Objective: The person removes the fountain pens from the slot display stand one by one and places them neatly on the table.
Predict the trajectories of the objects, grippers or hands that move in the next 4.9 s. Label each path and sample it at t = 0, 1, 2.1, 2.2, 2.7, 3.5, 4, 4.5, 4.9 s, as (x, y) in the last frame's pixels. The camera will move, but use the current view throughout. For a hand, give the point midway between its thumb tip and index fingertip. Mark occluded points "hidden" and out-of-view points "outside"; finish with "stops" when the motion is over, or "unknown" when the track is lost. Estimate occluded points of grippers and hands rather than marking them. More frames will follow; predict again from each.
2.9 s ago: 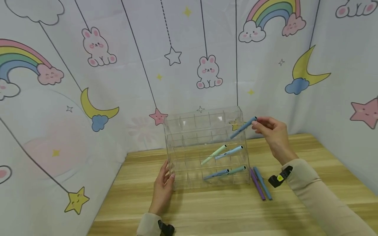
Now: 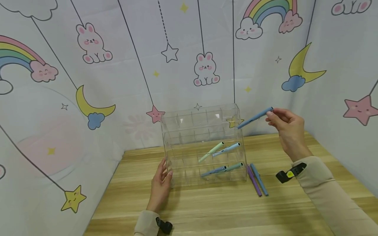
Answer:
blue fountain pen: (255, 118) (258, 119) (263, 124) (264, 125) (265, 127) (267, 129) (268, 130) (269, 132) (270, 134)

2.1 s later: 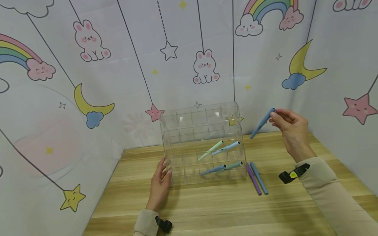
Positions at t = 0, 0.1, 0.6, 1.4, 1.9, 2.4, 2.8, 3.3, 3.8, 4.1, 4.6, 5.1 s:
blue fountain pen: (263, 123) (264, 123) (265, 126) (267, 127) (268, 128) (270, 130) (270, 133) (271, 134) (273, 136) (273, 138) (274, 140) (273, 143)
right hand: (268, 113) (268, 112) (266, 113) (267, 113) (267, 113) (268, 114) (267, 115) (268, 116) (268, 117) (268, 117) (268, 119) (266, 123)

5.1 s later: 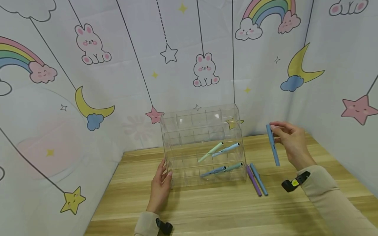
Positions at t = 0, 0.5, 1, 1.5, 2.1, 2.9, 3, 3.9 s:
blue fountain pen: (273, 145) (271, 151) (270, 152) (270, 155) (270, 158) (270, 164) (269, 166) (269, 171)
right hand: (265, 124) (262, 130) (262, 132) (262, 135) (261, 138) (260, 144) (259, 145) (258, 150)

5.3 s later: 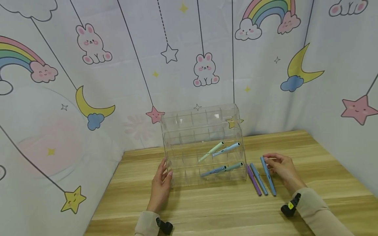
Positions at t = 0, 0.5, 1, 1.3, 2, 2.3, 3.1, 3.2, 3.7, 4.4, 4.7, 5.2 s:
right hand: (257, 156) (257, 156) (256, 157) (256, 158) (256, 160) (256, 161) (255, 161) (255, 162) (253, 163) (257, 164) (256, 164) (256, 155)

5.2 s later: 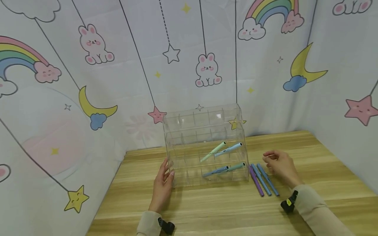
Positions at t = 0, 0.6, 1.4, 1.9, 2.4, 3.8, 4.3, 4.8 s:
gray-green fountain pen: (233, 168) (233, 168) (233, 168) (233, 168) (233, 168) (245, 160) (247, 160) (249, 159)
right hand: (258, 155) (255, 150) (247, 155) (240, 160) (237, 163) (253, 151) (255, 150) (257, 149)

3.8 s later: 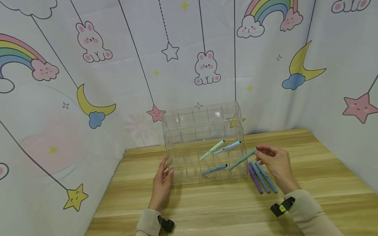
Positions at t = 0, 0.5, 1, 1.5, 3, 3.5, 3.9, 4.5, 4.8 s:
gray-green fountain pen: (244, 158) (246, 158) (248, 157) (252, 157) (265, 163) (271, 163) (275, 165) (275, 169) (275, 170)
right hand: (251, 149) (254, 148) (256, 147) (260, 147) (267, 145) (269, 144) (269, 145) (268, 148) (268, 149)

